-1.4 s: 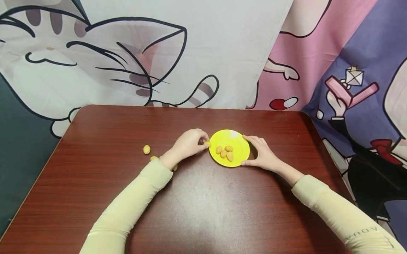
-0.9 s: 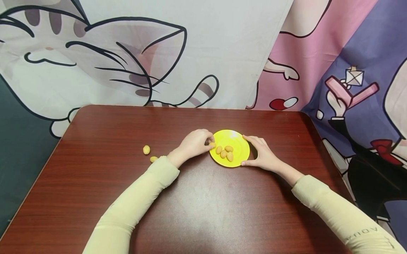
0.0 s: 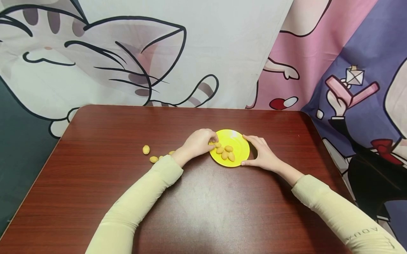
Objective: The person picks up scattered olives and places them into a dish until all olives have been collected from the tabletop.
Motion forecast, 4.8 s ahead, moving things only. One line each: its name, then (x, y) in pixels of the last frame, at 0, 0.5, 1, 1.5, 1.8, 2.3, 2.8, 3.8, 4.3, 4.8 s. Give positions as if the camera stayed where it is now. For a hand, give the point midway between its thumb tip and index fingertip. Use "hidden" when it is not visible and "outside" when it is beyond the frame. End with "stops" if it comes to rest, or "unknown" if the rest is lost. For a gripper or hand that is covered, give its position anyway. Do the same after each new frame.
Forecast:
yellow olive: (146, 150) (146, 150) (146, 150) (146, 150) hidden hidden hidden (145, 150) (146, 149) (158, 143)
left hand: (215, 144) (210, 142) (199, 139) (184, 139) (176, 140) (161, 140) (151, 143) (146, 150) (146, 149) (159, 143)

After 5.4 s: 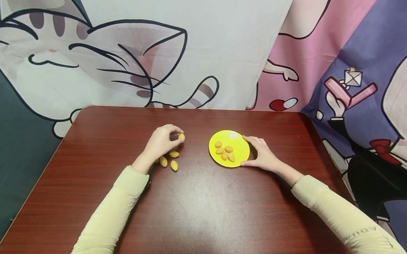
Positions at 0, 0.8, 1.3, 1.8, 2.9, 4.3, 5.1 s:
yellow olive: (182, 138) (210, 138) (223, 139) (225, 142) stops
left hand: (182, 137) (212, 138) (224, 139) (226, 142) (221, 141) (180, 141) (171, 151)

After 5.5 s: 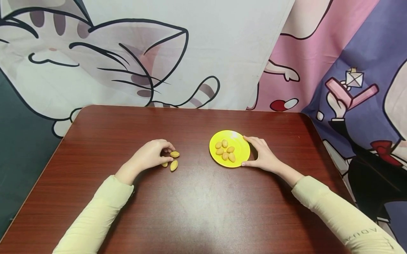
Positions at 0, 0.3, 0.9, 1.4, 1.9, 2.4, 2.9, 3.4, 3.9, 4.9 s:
yellow olive: (175, 155) (175, 154) (175, 154) (176, 153) (182, 149) (198, 146) (213, 147) (223, 146) (226, 148) (227, 149)
left hand: (171, 156) (172, 156) (172, 155) (172, 154) (180, 150) (196, 147) (212, 147) (222, 146) (225, 148) (219, 145)

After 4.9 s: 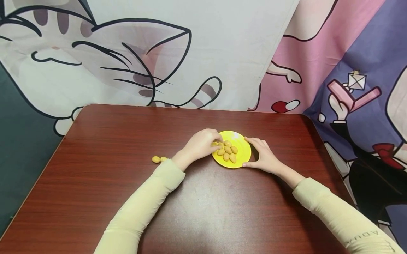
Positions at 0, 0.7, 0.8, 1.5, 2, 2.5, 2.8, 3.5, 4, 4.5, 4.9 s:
yellow olive: (175, 165) (175, 165) (175, 165) (175, 165) (175, 165) (175, 165) (175, 165) (177, 164) (181, 159) (191, 152) (204, 149)
left hand: (220, 145) (203, 142) (200, 143) (186, 150) (180, 157) (176, 164) (175, 167) (176, 165) (181, 160) (192, 153) (205, 150)

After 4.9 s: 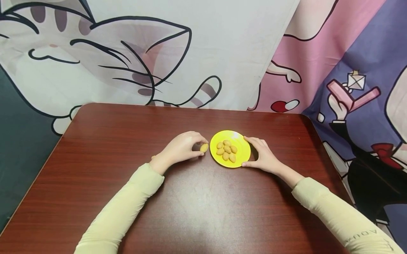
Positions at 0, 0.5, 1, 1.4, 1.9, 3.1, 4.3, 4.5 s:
yellow olive: (204, 148) (221, 149) (233, 150) (240, 152) stops
left hand: (205, 149) (222, 149) (234, 151) (241, 152) (241, 153) (236, 150) (190, 143) (183, 145)

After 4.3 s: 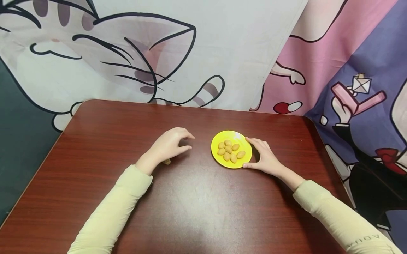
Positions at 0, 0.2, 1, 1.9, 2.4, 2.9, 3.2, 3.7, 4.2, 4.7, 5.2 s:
yellow olive: (167, 162) (167, 162) (167, 162) (166, 160) (166, 159) (168, 156) (176, 153) (193, 151) (213, 150) (227, 144) (232, 137)
left hand: (192, 143) (185, 144) (170, 151) (164, 160) (164, 162) (166, 157) (175, 155) (193, 153) (213, 152) (226, 145) (233, 138)

